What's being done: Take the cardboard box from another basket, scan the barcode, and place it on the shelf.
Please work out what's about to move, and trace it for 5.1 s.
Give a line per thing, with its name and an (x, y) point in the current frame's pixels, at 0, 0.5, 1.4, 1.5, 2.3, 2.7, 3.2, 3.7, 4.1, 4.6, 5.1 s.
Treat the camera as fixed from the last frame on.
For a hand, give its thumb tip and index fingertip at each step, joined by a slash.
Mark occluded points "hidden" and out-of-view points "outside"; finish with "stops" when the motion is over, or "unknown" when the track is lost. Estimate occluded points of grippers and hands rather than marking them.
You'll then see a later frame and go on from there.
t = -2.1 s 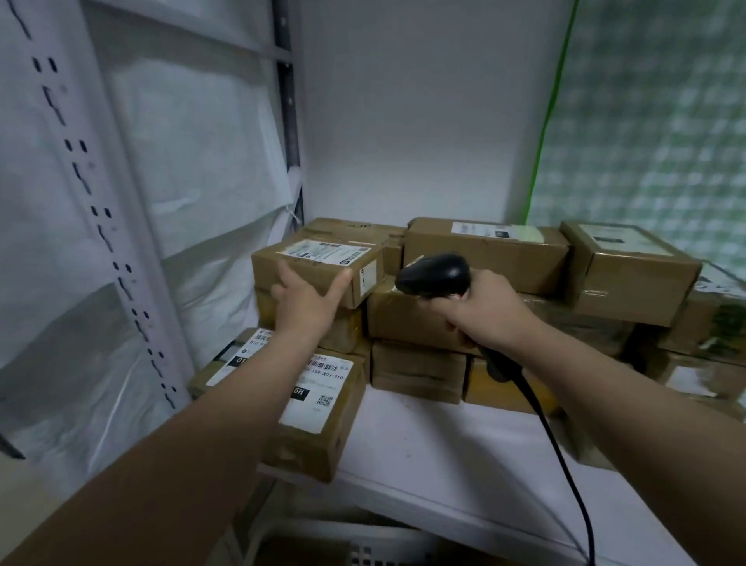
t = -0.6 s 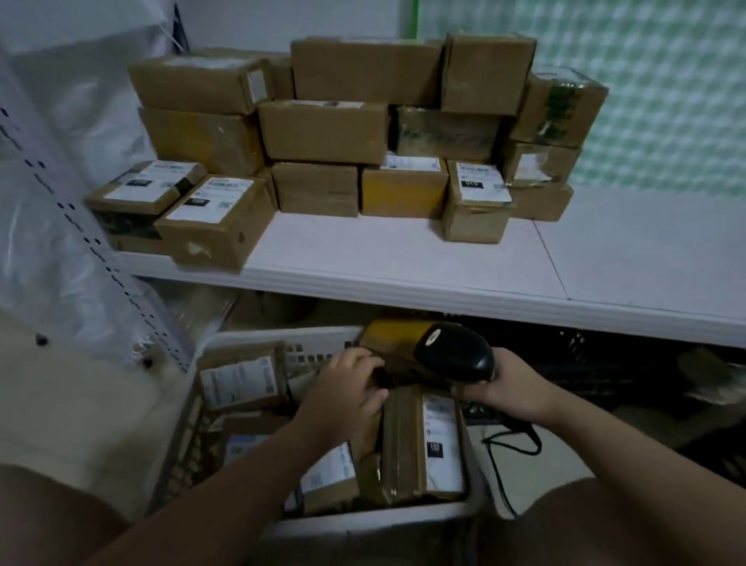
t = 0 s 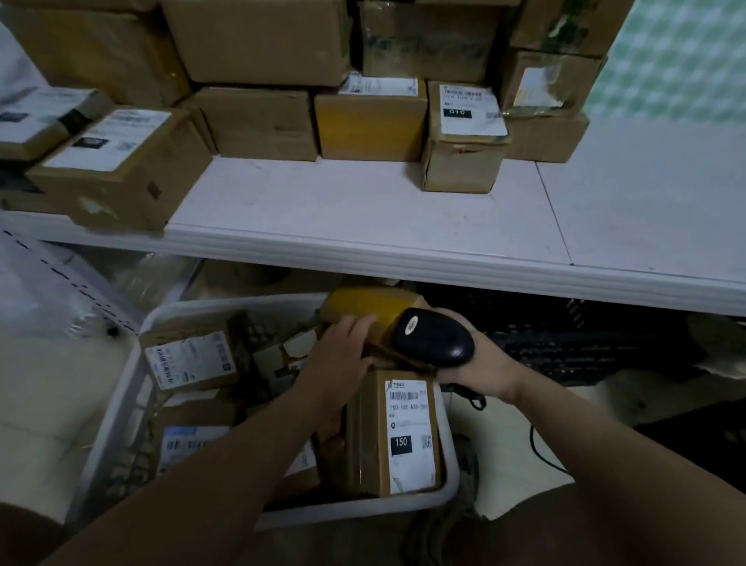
black handheld barcode scanner: (435, 341) (407, 355) (351, 195) (358, 181) (398, 145) (374, 141) (362, 167) (365, 167) (370, 165) (335, 68) outside
yellow-taped cardboard box labeled 102: (371, 317) (359, 309) (250, 154) (253, 123) (294, 126) (301, 122) (253, 137) (257, 137) (254, 135) (209, 43) outside
left hand: (373, 353)/(376, 308) (360, 381)/(374, 310) (150, 75)/(69, 18) (157, 49)/outside (235, 177)/(176, 94) (267, 190)/(207, 107) (264, 201)/(181, 122) (263, 203)/(180, 123) (264, 201)/(179, 123) (161, 84)/(117, 40) outside
right hand: (445, 388)/(434, 321) (406, 394)/(398, 330) (308, 222)/(322, 178) (311, 197)/(328, 154) (335, 153)/(363, 121) (324, 159)/(347, 109) (321, 192)/(336, 181) (325, 188)/(335, 185) (329, 189)/(336, 186) (297, 103)/(312, 103) outside

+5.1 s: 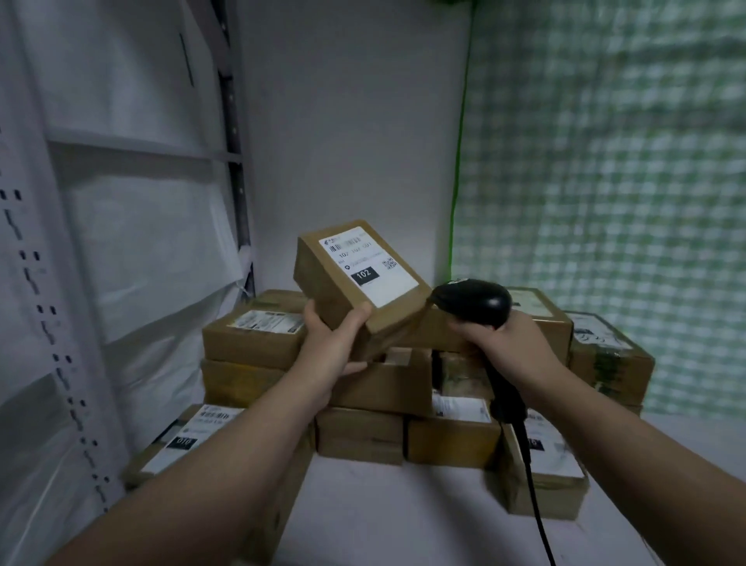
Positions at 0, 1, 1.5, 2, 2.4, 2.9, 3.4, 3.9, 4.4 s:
black handheld barcode scanner: (480, 313) (386, 283) (388, 294) (429, 439) outside outside outside outside outside
yellow-taped cardboard box labeled 102: (361, 284) (295, 279) (307, 275) stops
cardboard box with blue-marked label and handwriting: outside outside outside outside outside outside outside outside (393, 565)
left hand: (365, 301)/(314, 291) (316, 298)/(312, 254) (341, 287)/(336, 262) (361, 438)/(358, 393) outside outside outside outside/(350, 554) outside/(331, 511)
right hand: (449, 321)/(454, 322) (372, 289)/(388, 299) (367, 301)/(386, 311) (410, 465)/(417, 461) outside outside outside outside outside

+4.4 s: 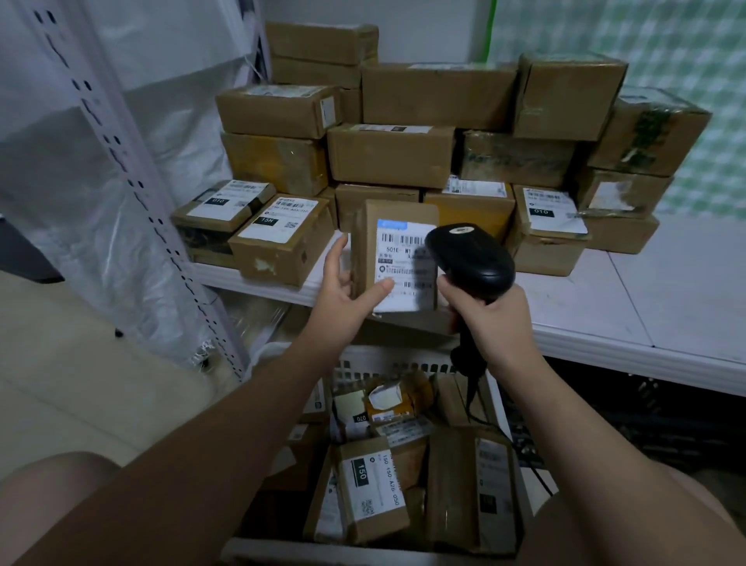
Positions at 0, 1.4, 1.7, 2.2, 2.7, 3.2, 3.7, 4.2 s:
black handheld barcode scanner: (472, 274) (479, 295) (457, 296) (358, 183) (341, 181) (303, 185) (340, 283) (424, 399)
cardboard box with blue-marked label and handwriting: (397, 264) (378, 248) (369, 254) (279, 183) (283, 208) (235, 175) (227, 176) (227, 176)
left hand: (391, 282)/(347, 234) (379, 280)/(336, 241) (370, 281)/(328, 247) (239, 167)/(236, 172) (292, 213)/(262, 175) (233, 176)/(207, 151) (270, 297)/(260, 275) (375, 457)/(363, 434)
right hand: (439, 283)/(444, 282) (447, 310)/(448, 309) (429, 313)/(428, 307) (334, 202)/(342, 197) (317, 189)/(328, 199) (278, 198)/(293, 195) (321, 302)/(333, 304) (404, 419)/(419, 430)

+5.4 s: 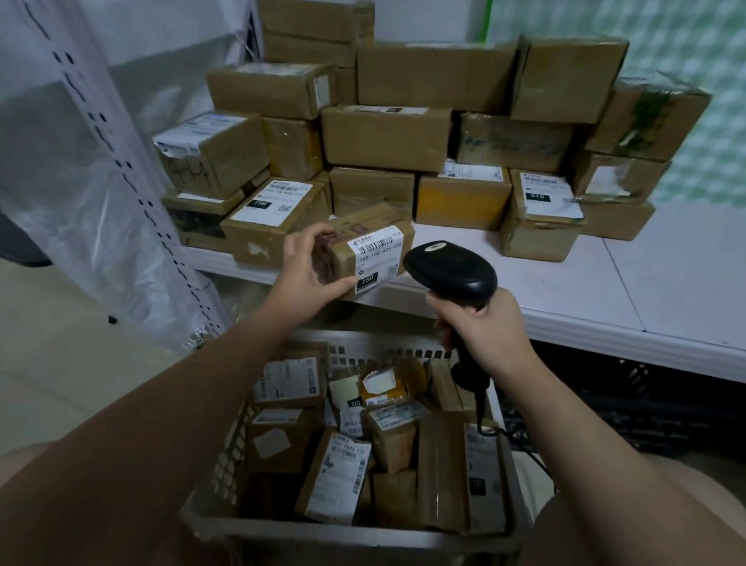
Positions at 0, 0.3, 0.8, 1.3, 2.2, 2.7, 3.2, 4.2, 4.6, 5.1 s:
black handheld barcode scanner: (456, 285) (463, 287) (471, 300) (481, 287) (628, 194) (627, 211) (516, 349) (476, 321) (454, 237) (442, 247)
small red-printed cardboard box labeled 150: (366, 247) (367, 246) (365, 246) (392, 241) (547, 177) (558, 170) stops
taped cardboard box labeled 150: (462, 473) (462, 473) (462, 473) (462, 473) (462, 473) (462, 473) (462, 473) (407, 371) (359, 231) (363, 224)
left hand: (353, 280)/(335, 226) (351, 280)/(334, 225) (350, 281)/(333, 224) (378, 267)/(344, 213) (539, 187)/(520, 160) (565, 174)/(562, 136) (448, 371)/(443, 349) (395, 350)/(370, 313) (354, 224)/(314, 176) (372, 230)/(322, 161)
right hand: (428, 299)/(435, 302) (435, 301)/(440, 301) (444, 319)/(449, 303) (449, 310)/(461, 277) (601, 185)/(599, 175) (591, 202)/(592, 202) (495, 372)/(498, 374) (453, 338)/(461, 342) (428, 243)/(430, 248) (414, 262)/(418, 262)

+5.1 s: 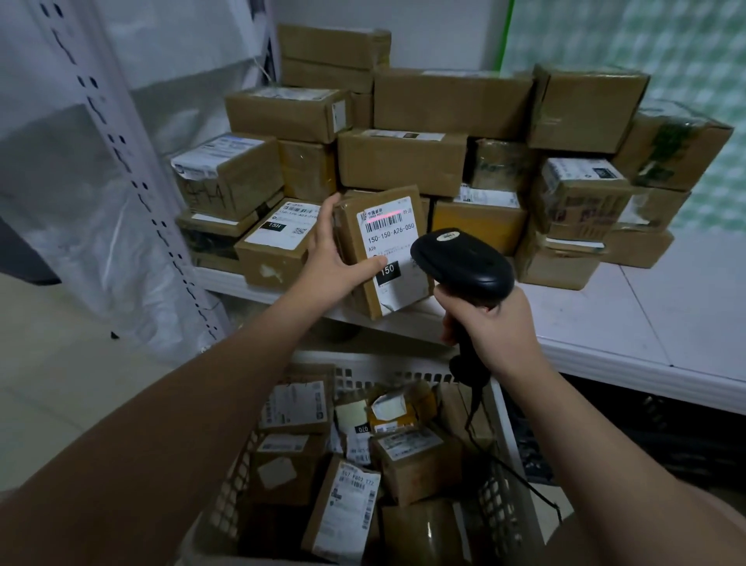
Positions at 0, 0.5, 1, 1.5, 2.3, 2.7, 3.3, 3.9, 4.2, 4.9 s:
black handheld barcode scanner: (466, 278) (482, 291) (485, 289) (452, 300) (427, 324) (381, 375) (361, 389) (401, 402) (390, 419) (352, 393)
taped cardboard box labeled 150: (382, 251) (383, 249) (384, 251) (381, 260) (353, 242) stops
cardboard box with large white barcode label: (296, 400) (296, 400) (296, 400) (296, 400) (296, 400) (296, 400) (298, 405) (300, 418) stops
left hand: (392, 258)/(342, 187) (396, 259)/(344, 187) (397, 260)/(342, 188) (371, 239)/(362, 205) (353, 306)/(354, 271) (301, 433)/(296, 388) (290, 411)/(283, 368) (297, 459)/(297, 406) (287, 441)/(275, 387) (289, 408)/(277, 398)
right hand: (437, 293)/(441, 293) (452, 307)/(456, 307) (453, 305)/(456, 302) (426, 295)/(429, 286) (403, 333)/(405, 337) (360, 390)/(365, 395) (342, 405)/(346, 407) (377, 419)/(380, 413) (369, 441)/(374, 441) (333, 397)/(339, 396)

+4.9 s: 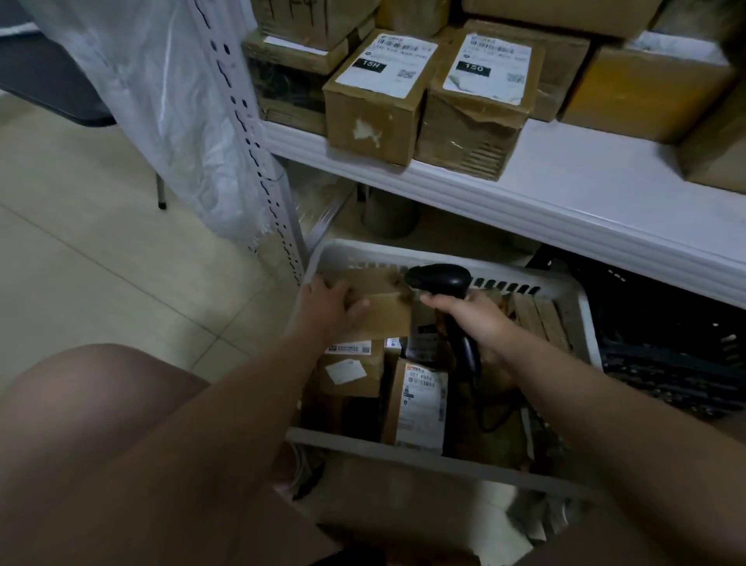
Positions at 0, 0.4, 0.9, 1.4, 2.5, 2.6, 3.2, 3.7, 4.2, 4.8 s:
black handheld barcode scanner: (446, 292) (393, 307) (423, 300) (426, 275) outside outside outside outside outside outside
cardboard box with large white barcode label: (371, 306) (356, 309) (377, 308) (368, 314) outside outside (741, 114) (726, 114) (722, 113) (719, 110)
left hand: (365, 298)/(349, 287) (357, 299)/(354, 295) (371, 294)/(340, 298) (319, 283)/(317, 298) outside/(675, 9) outside (652, 145)/(662, 9) (651, 143)/(638, 14) (652, 141)/(639, 16) (653, 120)/outside
right hand: (424, 293)/(429, 293) (406, 307)/(411, 304) (398, 326)/(411, 311) (407, 306)/(406, 293) outside outside outside outside outside outside

